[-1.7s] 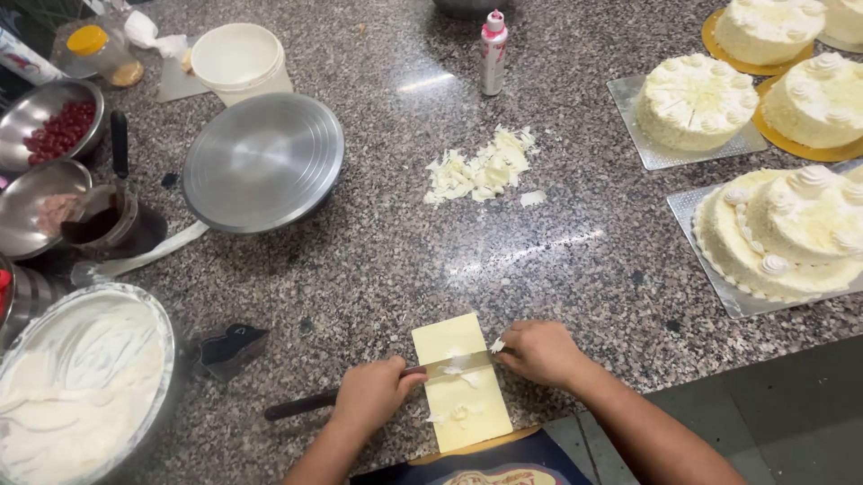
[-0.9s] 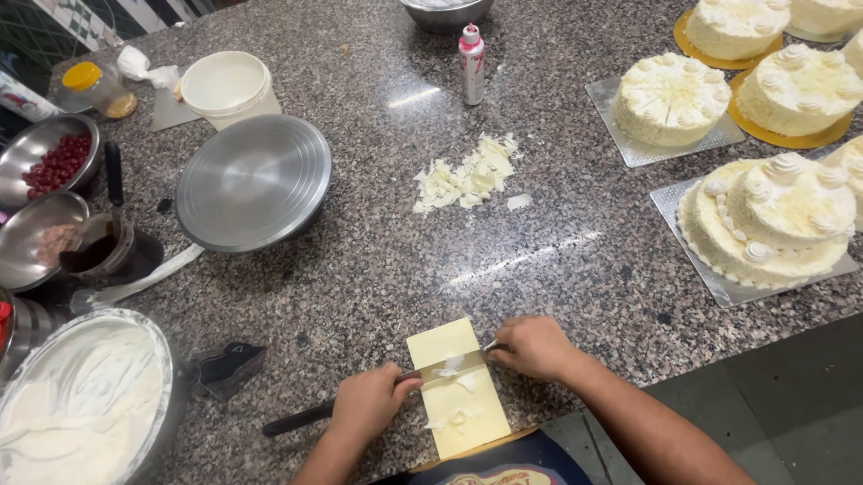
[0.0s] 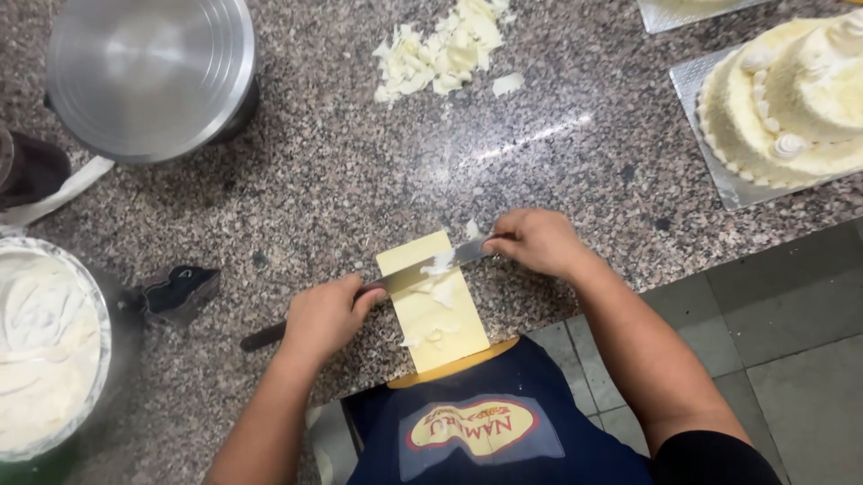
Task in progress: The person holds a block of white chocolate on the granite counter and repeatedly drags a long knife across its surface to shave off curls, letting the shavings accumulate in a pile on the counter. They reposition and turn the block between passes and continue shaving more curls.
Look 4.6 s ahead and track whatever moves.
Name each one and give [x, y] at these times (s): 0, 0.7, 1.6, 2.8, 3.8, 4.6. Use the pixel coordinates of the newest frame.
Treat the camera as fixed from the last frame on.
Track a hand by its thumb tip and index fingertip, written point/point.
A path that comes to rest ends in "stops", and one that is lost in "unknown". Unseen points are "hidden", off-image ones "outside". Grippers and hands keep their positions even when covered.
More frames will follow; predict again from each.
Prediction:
long palette knife with black handle: [378, 288] [369, 210] [377, 39] [381, 30] [351, 11] [345, 35]
left hand: [382, 295]/[355, 299] [348, 247]/[342, 248] [369, 57]/[364, 38] [347, 73]/[344, 69] [325, 72]/[324, 55] [318, 97]/[302, 85]
right hand: [484, 251]/[499, 247] [535, 194]/[541, 189] [537, 196]/[538, 193] [541, 193]/[541, 189] [538, 194]/[540, 192] [545, 197]/[547, 193]

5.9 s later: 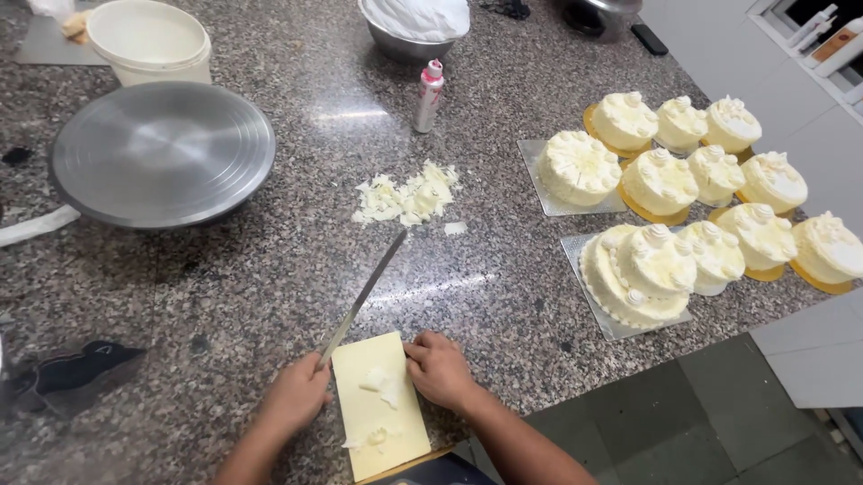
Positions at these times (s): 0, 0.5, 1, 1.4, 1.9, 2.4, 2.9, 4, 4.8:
long palette knife with black handle: [343, 329] [344, 327] [337, 312] [324, 322] [336, 315] [322, 316] [268, 325] [273, 331] [259, 329]
block of white chocolate: [380, 406] [380, 406] [380, 406] [380, 406] [382, 399] [382, 398] [417, 326] [456, 163] [507, 227]
left hand: [327, 366]/[330, 370] [329, 368]/[329, 370] [327, 359]/[331, 362] [321, 370]/[329, 365] [327, 369]/[336, 370] [316, 364]/[324, 366] [270, 367]/[283, 367] [274, 383]/[284, 382] [270, 377]/[278, 374]
right hand: [411, 360]/[402, 346] [410, 362]/[397, 349] [408, 355]/[397, 341] [408, 363]/[399, 351] [405, 345]/[401, 333] [397, 333]/[394, 343] [459, 285]/[445, 295] [491, 141]/[494, 140] [541, 227]/[548, 219]

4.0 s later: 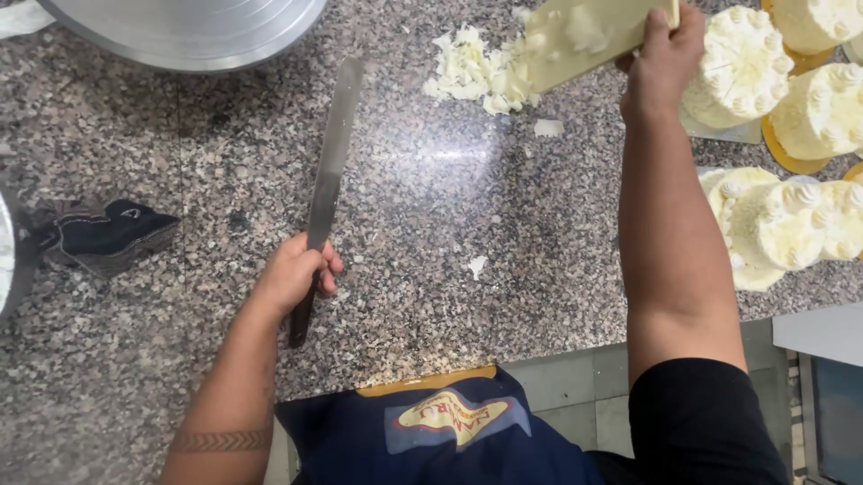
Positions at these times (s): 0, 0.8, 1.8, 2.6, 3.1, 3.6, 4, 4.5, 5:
long palette knife with black handle: [324, 202] [308, 196] [423, 318] [448, 206] [344, 256] [395, 140] [468, 173] [484, 156] [430, 168]
block of white chocolate: [596, 30] [644, 153] [678, 221] [694, 204] [672, 195] [675, 204] [685, 204] [688, 225] [543, 300]
left hand: [322, 259]/[332, 260] [317, 250]/[325, 248] [389, 323]/[401, 312] [421, 199]/[441, 187] [312, 264]/[330, 250] [366, 149]/[378, 140] [443, 181]/[455, 174] [460, 172]/[465, 161] [409, 195]/[410, 183]
right hand: [662, 6]/[663, 4] [690, 160]/[702, 150] [620, 220]/[637, 209] [622, 227]/[637, 214] [618, 218]/[638, 205] [611, 229]/[624, 217] [608, 229]/[616, 218] [607, 238]/[614, 229] [516, 296]/[502, 285]

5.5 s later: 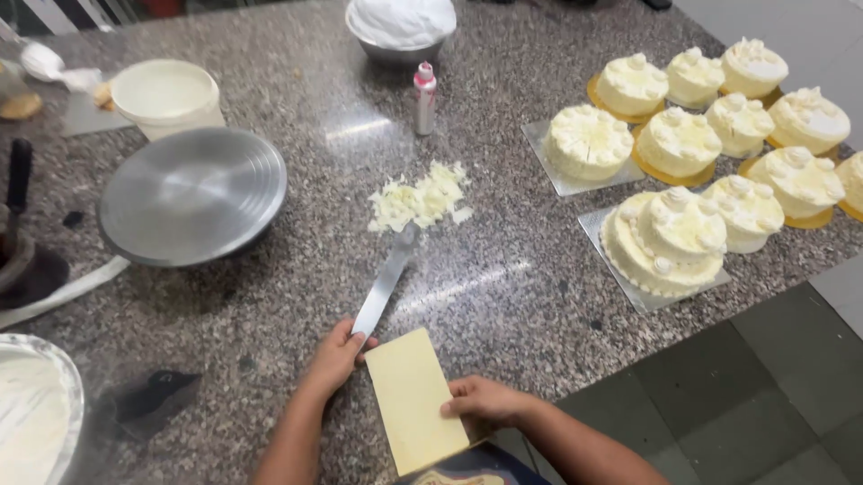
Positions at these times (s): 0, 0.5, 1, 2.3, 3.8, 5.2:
long palette knife with black handle: [372, 310] [374, 324] [352, 326] [351, 413] [343, 379] [339, 359]
block of white chocolate: [415, 399] [407, 400] [362, 380] stops
left hand: [362, 338]/[368, 333] [359, 349]/[363, 345] [348, 362]/[341, 365] [367, 406]/[340, 420] [354, 392]/[332, 368] [342, 361]/[327, 365]
right hand: [445, 409]/[433, 411] [442, 414]/[456, 414] [460, 376]/[456, 362] [450, 374]/[470, 372] [451, 354]/[451, 336] [434, 325]/[442, 320]

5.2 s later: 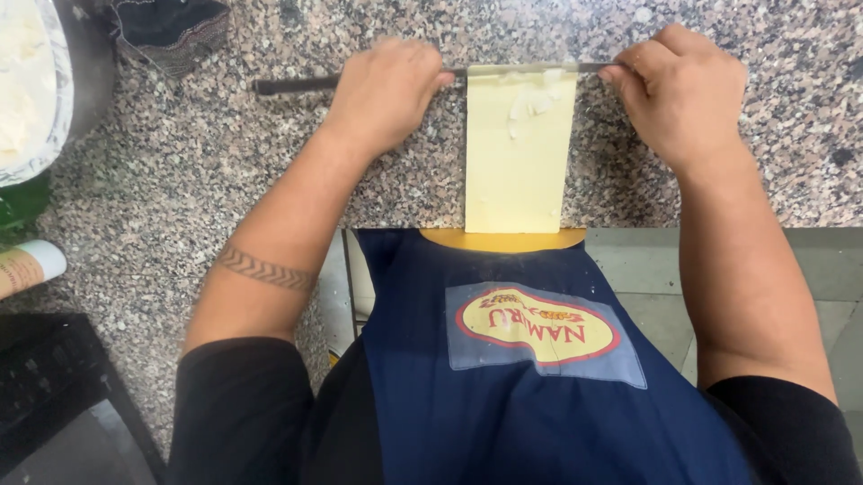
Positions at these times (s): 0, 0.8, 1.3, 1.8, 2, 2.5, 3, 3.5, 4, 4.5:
long palette knife with black handle: [445, 74] [428, 95] [416, 172] [400, 167] [393, 161] [448, 140] [420, 54] [417, 156] [437, 202] [438, 102]
left hand: [448, 79]/[426, 78] [467, 101]/[422, 94] [445, 175]/[406, 170] [420, 171]/[382, 178] [425, 161]/[382, 158] [490, 139]/[451, 142] [461, 53]/[413, 50] [453, 158]/[413, 155] [471, 199]/[435, 200] [465, 96]/[425, 105]
right hand: [610, 71]/[628, 66] [580, 123]/[618, 138] [552, 181]/[581, 191] [525, 166]/[555, 178] [535, 172]/[566, 178] [595, 158]/[628, 189] [582, 67]/[619, 90] [560, 168]/[600, 185] [570, 211]/[602, 234] [570, 115]/[601, 138]

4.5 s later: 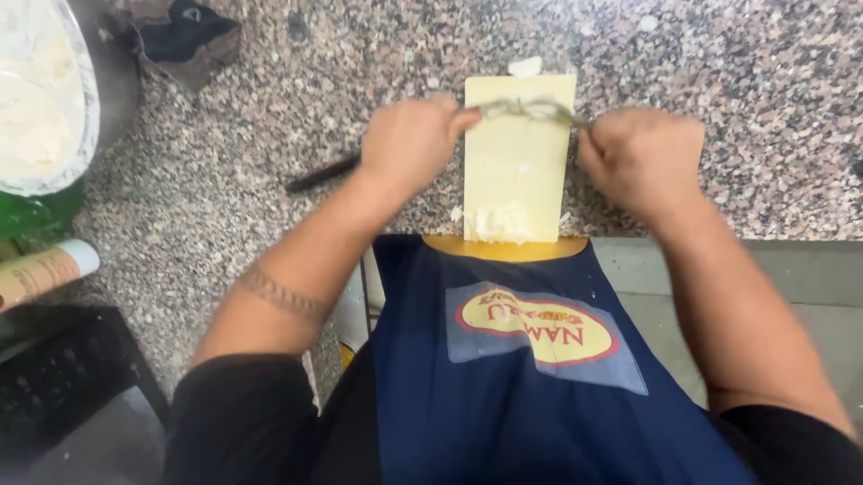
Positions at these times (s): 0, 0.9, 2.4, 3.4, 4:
long palette knife with black handle: [452, 121] [446, 202] outside outside outside
left hand: [478, 116]/[440, 124] [473, 193]/[437, 202] outside outside outside
right hand: [580, 134]/[611, 156] [572, 207]/[597, 226] [698, 82]/[710, 102] [695, 86]/[707, 105] [696, 89]/[706, 106]

